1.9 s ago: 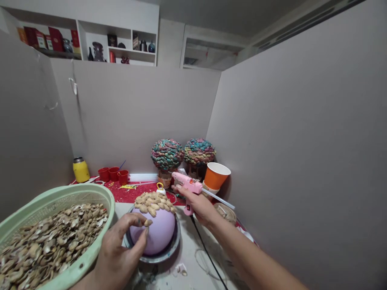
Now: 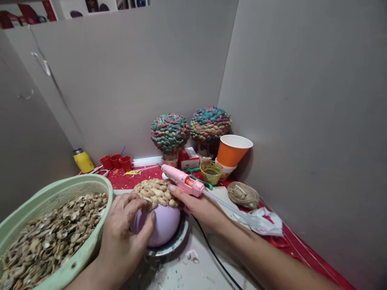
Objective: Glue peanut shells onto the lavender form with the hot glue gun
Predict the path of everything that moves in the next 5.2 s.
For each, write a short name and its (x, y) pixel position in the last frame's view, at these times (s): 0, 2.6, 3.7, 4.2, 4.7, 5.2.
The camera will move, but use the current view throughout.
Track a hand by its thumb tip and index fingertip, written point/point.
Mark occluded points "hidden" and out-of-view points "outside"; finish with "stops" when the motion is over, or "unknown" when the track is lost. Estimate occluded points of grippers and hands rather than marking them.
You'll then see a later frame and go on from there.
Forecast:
pink hot glue gun: (184, 181) (214, 174) (211, 278) (217, 270) (226, 272) (212, 280)
lavender ball partly covered in shells: (157, 212) (155, 201) stops
peanut shell: hidden (163, 287) outside (171, 269) (177, 269) outside
left hand: (149, 212)/(151, 206) (164, 286)/(164, 281) outside/(174, 278) (172, 275)/(174, 257) (162, 254)/(165, 260) (177, 275)/(175, 284)
right hand: (169, 186)/(165, 180) (191, 184)/(185, 186) (177, 278)/(186, 270) (185, 273)/(187, 267) (190, 276)/(188, 278) outside/(187, 283)

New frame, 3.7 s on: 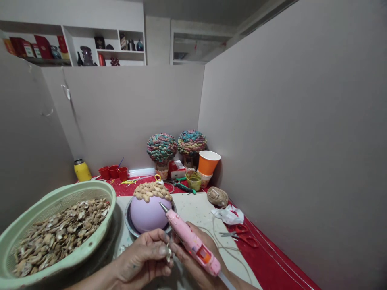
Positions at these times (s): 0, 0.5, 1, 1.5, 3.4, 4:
pink hot glue gun: (192, 242) (195, 234) (199, 229) (192, 238) (206, 246) (197, 261)
peanut shell: (169, 252) (166, 235) (170, 235) (168, 249) (161, 230) (162, 231)
left hand: (169, 251)/(168, 244) (167, 237)/(168, 229) (160, 228)/(162, 235) (170, 239)/(169, 247) (163, 232)/(153, 230) (162, 233)/(155, 231)
right hand: (170, 244)/(176, 243) (175, 235)/(177, 238) (178, 231)/(177, 240) (174, 247)/(177, 244) (193, 254)/(198, 257) (195, 262)/(196, 269)

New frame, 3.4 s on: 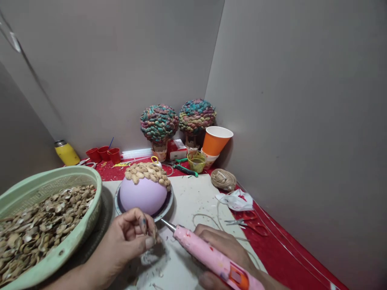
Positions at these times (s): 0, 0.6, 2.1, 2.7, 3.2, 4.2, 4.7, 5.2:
pink hot glue gun: (215, 259) (201, 275) (203, 270) (204, 273) (204, 273) (196, 270) (197, 271) (199, 273)
right hand: (197, 276)/(203, 271) (199, 284)/(198, 280) (191, 286)/(204, 278) (188, 279)/(207, 279) (188, 280)/(205, 278) (194, 282)/(204, 279) unknown

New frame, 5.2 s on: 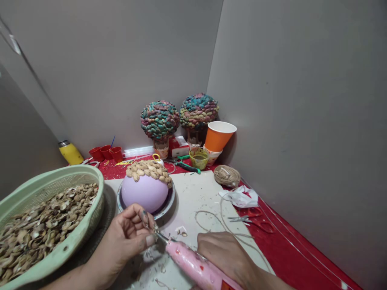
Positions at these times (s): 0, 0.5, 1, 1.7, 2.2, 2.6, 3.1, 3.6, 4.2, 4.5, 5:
pink hot glue gun: (200, 267) (201, 269) (196, 265) (207, 208) (210, 221) stops
lavender ball partly covered in shells: (146, 186) (146, 186) (146, 186) (146, 186) (146, 186) (148, 191) (149, 194) (151, 194) (151, 194) (150, 193) (147, 192)
peanut shell: (155, 231) (154, 227) (152, 226) (127, 253) (126, 193) (140, 180) hidden hidden hidden hidden hidden
left hand: (156, 235)/(145, 225) (154, 228)/(143, 220) (151, 228)/(142, 216) (121, 263)/(113, 238) (122, 200)/(120, 199) (133, 187)/(141, 185) (140, 184)/(153, 185) (144, 184)/(153, 185) (144, 187)/(150, 188) (140, 202)/(148, 192) (134, 209)/(145, 193)
right hand: (193, 271)/(211, 275) (184, 278)/(209, 276) (188, 275)/(208, 272) (214, 217)/(216, 216) (171, 175)/(168, 171) (142, 159)/(135, 161) (144, 162)/(135, 166) (145, 163)/(136, 167) (147, 165)/(138, 166) (147, 165)/(138, 165) (146, 184)/(137, 167)

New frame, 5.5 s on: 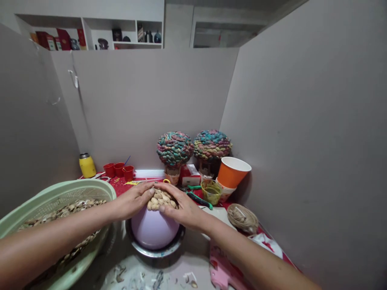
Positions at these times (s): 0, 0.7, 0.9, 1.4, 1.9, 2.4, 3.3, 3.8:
lavender ball partly covered in shells: (155, 219) (150, 224) (149, 224) (148, 225) (148, 225) (148, 225) (155, 221) (155, 232)
left hand: (155, 189)/(159, 183) (156, 192)/(161, 187) (156, 192)/(160, 186) (155, 191)/(162, 188) (155, 191)/(161, 187) (155, 192)/(161, 187) (145, 222)/(135, 198) (148, 244)/(133, 206)
right hand: (160, 207)/(154, 186) (158, 213)/(152, 211) (158, 214)/(152, 214) (157, 214)/(153, 215) (161, 219)/(154, 215) (169, 231)/(157, 221) (173, 203)/(173, 208) (189, 218)/(189, 212)

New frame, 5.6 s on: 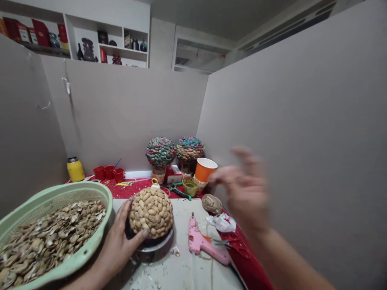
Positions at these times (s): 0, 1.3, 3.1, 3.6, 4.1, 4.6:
right hand: (216, 179)/(216, 158) (170, 207)/(173, 186) (210, 204)/(189, 194) (220, 281)/(168, 274) outside/(178, 284) outside

